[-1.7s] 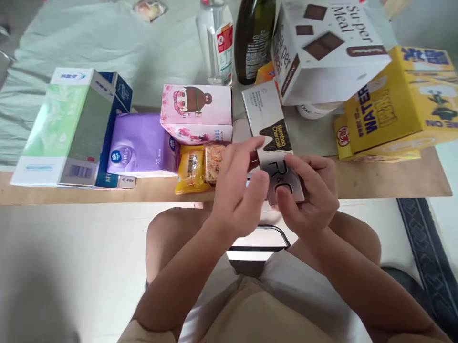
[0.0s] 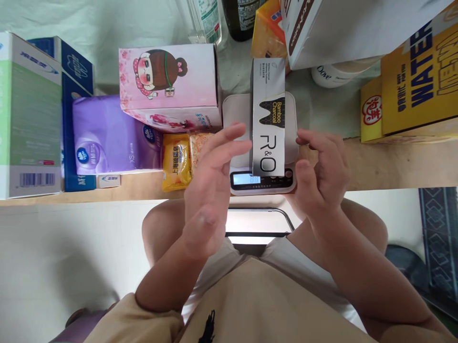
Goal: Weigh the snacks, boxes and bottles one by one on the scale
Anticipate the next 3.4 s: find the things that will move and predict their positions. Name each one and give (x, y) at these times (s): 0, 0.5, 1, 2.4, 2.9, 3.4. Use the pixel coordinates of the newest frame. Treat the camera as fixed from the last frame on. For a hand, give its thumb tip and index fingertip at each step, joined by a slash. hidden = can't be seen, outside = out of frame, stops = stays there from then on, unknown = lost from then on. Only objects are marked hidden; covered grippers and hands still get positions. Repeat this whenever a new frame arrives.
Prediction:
silver R&O charcoal toothpaste box: (268, 116) (263, 114) (264, 119) (267, 121) hidden outside
left hand: (210, 199)/(262, 145) (237, 212)/(254, 142) (235, 204)/(249, 139) (263, 229)/(278, 147) unknown
right hand: (300, 163)/(293, 134) (275, 171)/(280, 122) (285, 173)/(283, 126) (275, 179)/(284, 126) unknown

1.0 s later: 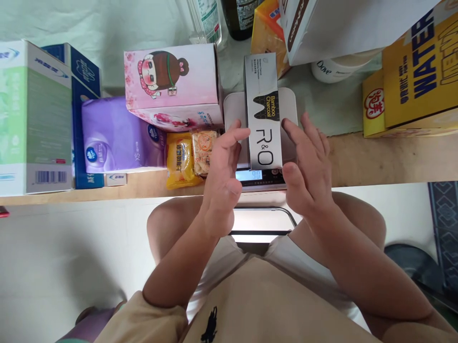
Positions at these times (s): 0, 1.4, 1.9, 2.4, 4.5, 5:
silver R&O charcoal toothpaste box: (263, 111) (267, 113) hidden outside outside outside
left hand: (236, 195)/(249, 134) (263, 218)/(277, 140) unknown
right hand: (286, 167)/(283, 121) (276, 173)/(284, 120) unknown

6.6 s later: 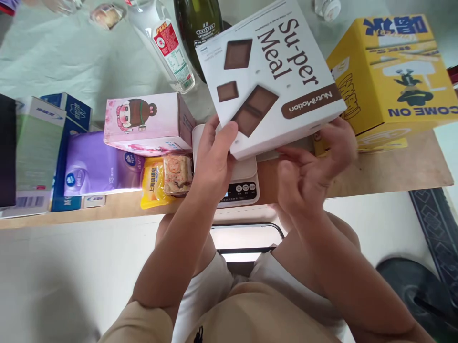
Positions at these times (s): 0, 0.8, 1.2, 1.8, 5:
white Super Meal box: (270, 78) (224, 145) (216, 149) (221, 143) hidden
left hand: (240, 114)/(231, 116) (205, 175)/(212, 168) (181, 181)/(174, 144) (200, 197)/(180, 160) (14, 212)/(65, 185)
right hand: (286, 171)/(326, 125) (281, 175)/(277, 126) (293, 169)/(277, 123) (300, 163)/(274, 129) unknown

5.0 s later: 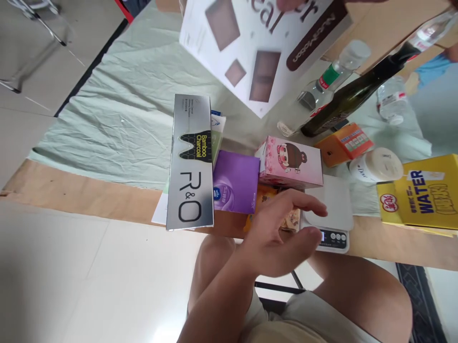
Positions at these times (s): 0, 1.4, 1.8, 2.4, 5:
yellow WATER box: (432, 191) hidden hidden hidden (381, 194)
left hand: (325, 234)/(322, 213) (229, 174)/(258, 156) (225, 174)/(252, 158) (258, 182)/(283, 173) (421, 261)/(353, 194)

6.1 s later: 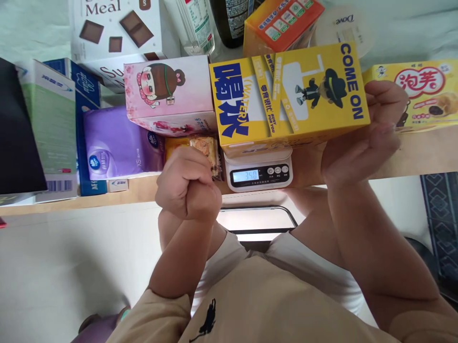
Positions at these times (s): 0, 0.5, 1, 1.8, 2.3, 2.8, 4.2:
yellow WATER box: (290, 98) (289, 99) (286, 102) hidden hidden outside (67, 6)
left hand: (200, 162)/(208, 185) (185, 142)/(204, 144) (195, 153)/(215, 168) (73, 183)/(143, 187) outside/(12, 115) (11, 174)/(29, 112) (26, 155)/(38, 108)
right hand: (385, 127)/(354, 94) (364, 136)/(349, 92) (398, 139)/(422, 56) unknown

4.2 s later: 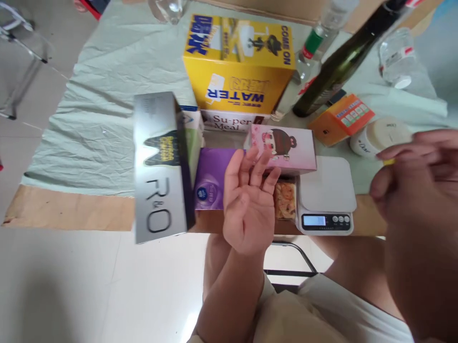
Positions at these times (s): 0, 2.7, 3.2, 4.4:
yellow cream puff snack box: (390, 161) (390, 161) (390, 161) (383, 181)
left hand: (239, 190)/(246, 154) (345, 201)/(325, 187) (337, 203)/(331, 196) (349, 200)/(329, 192)

